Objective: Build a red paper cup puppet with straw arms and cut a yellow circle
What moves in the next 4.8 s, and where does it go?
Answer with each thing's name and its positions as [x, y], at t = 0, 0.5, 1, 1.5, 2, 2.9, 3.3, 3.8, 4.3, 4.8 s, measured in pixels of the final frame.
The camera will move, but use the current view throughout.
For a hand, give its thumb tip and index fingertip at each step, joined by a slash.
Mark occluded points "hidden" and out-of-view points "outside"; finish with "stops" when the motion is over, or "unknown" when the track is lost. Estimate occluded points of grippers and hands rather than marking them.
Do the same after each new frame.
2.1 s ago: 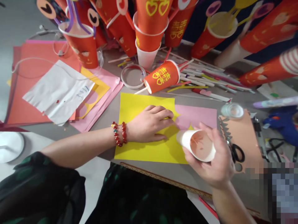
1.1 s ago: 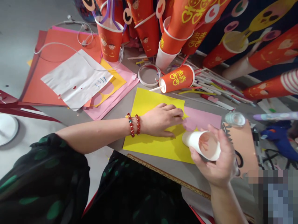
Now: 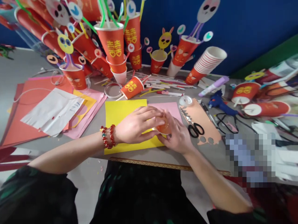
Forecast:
small white paper cup: [162, 125] [167, 128] [169, 126] stops
black and white pen: [207, 113] [207, 113] [210, 115] [214, 117] [194, 150] [166, 150] [174, 146] [187, 139] [178, 145] [170, 152]
left hand: [158, 132]/[166, 124] [165, 135]/[169, 134] [167, 134]/[167, 137] [163, 136]/[167, 137] [157, 132]/[164, 136] [160, 132]/[164, 135] [161, 131]/[164, 135] [158, 130]/[165, 135] stops
right hand: [157, 132]/[166, 110] [161, 133]/[175, 110] [210, 122]/[207, 115] [221, 111]/[211, 106] [188, 150]/[182, 146] [165, 143]/[162, 147] [171, 143]/[168, 144] [181, 136]/[180, 135] [176, 138]/[173, 139] [171, 146]/[166, 149]

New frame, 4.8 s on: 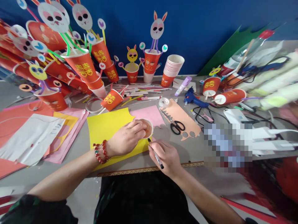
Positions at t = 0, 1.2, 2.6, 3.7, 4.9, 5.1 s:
black and white pen: [156, 154] [158, 110] [169, 126] [142, 160] [129, 106] [122, 111]
right hand: [154, 147]/[149, 152] [151, 115]/[152, 117] [161, 128]/[159, 131] [142, 147]/[140, 150] [129, 116]/[130, 119] [126, 120]/[129, 121]

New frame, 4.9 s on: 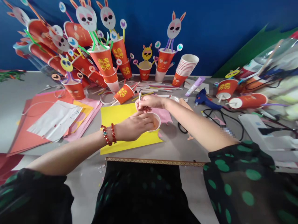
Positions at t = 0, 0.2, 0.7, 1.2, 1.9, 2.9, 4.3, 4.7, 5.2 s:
small white paper cup: [153, 122] [153, 123] [154, 122] [154, 123] [154, 123] [154, 123] [155, 121] [151, 95] [174, 87]
black and white pen: [140, 100] [133, 103] [131, 106] [128, 107] [130, 106] [158, 103] [171, 122] [169, 123] [175, 125]
left hand: [143, 127]/[154, 130] [142, 128]/[154, 131] [143, 128]/[153, 131] [143, 128]/[153, 131] [144, 128]/[153, 131] [143, 127]/[151, 131] [148, 128]/[150, 130] [146, 101]/[150, 96] [173, 91]/[174, 93]
right hand: [139, 109]/[140, 111] [136, 112]/[138, 113] [134, 115]/[138, 112] [132, 116]/[135, 115] [134, 113]/[135, 115] [156, 108]/[154, 111] [168, 126]/[163, 116] [167, 127]/[160, 120] [172, 125]/[166, 122]

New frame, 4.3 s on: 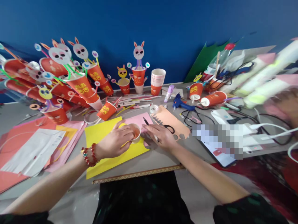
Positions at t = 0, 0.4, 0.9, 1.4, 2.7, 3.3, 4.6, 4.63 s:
small white paper cup: [135, 133] [127, 110] [148, 99] [161, 95] [158, 96] stops
yellow paper sheet: [112, 144] [112, 144] [112, 144] [112, 144] [112, 144] [112, 144] [107, 137] [105, 133]
black and white pen: [151, 130] [150, 131] [154, 133] [160, 128] [148, 118] [156, 134] [152, 131] [152, 130]
left hand: [130, 141]/[132, 142] [123, 116]/[126, 110] [148, 102]/[150, 103] [161, 99]/[165, 94] [123, 151]/[123, 128] [123, 152]/[123, 129] [87, 138]/[90, 129] [81, 135]/[84, 125]
right hand: [148, 134]/[143, 126] [149, 136]/[142, 130] [152, 133]/[146, 131] [158, 129]/[153, 126] [142, 131]/[133, 129] [141, 132]/[138, 131] [145, 122]/[138, 125] [145, 120]/[139, 122]

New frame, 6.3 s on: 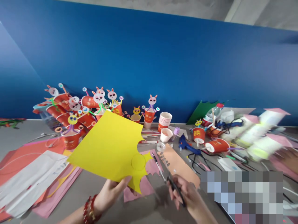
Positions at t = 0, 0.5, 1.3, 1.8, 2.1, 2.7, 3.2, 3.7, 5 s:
yellow paper sheet: [111, 149] [107, 155] [108, 154] [108, 155] [108, 155] [109, 155] [111, 153] [114, 152] [121, 152]
black-handled scissors: [171, 183] [155, 183] [154, 180] [154, 180] [154, 180] [154, 180] [154, 181] [156, 185] [161, 191]
left hand: [132, 176]/[137, 182] [134, 183]/[143, 188] [135, 183]/[141, 182] [136, 180]/[143, 182] [135, 182]/[143, 184] [135, 182]/[140, 183] [134, 180]/[139, 188] [134, 182]/[138, 201] [131, 184]/[138, 202]
right hand: [174, 187]/[170, 186] [161, 194]/[152, 193] [156, 187]/[151, 190] [155, 186]/[153, 191] [154, 186]/[152, 191] [155, 187]/[154, 192] [155, 187]/[155, 193] [158, 192]/[157, 198] [163, 200]/[165, 206]

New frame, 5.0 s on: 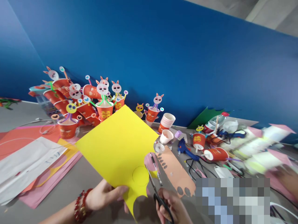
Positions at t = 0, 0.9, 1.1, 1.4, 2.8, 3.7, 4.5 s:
yellow paper sheet: [120, 149] [123, 149] [122, 149] [125, 149] [131, 153] [139, 154] [141, 155]
black-handled scissors: [157, 195] [158, 197] [158, 198] [158, 198] [159, 202] [161, 203] [157, 202]
left hand: [128, 186]/[133, 204] [126, 185]/[131, 199] [126, 185]/[130, 202] [127, 189]/[132, 207] [126, 190]/[135, 195] [125, 178]/[133, 173] [126, 182]/[134, 185]
right hand: [161, 207]/[160, 211] [164, 208]/[165, 214] [162, 208]/[162, 213] [162, 211]/[161, 212] [160, 212]/[164, 216] [159, 214]/[166, 218] [160, 213]/[163, 215]

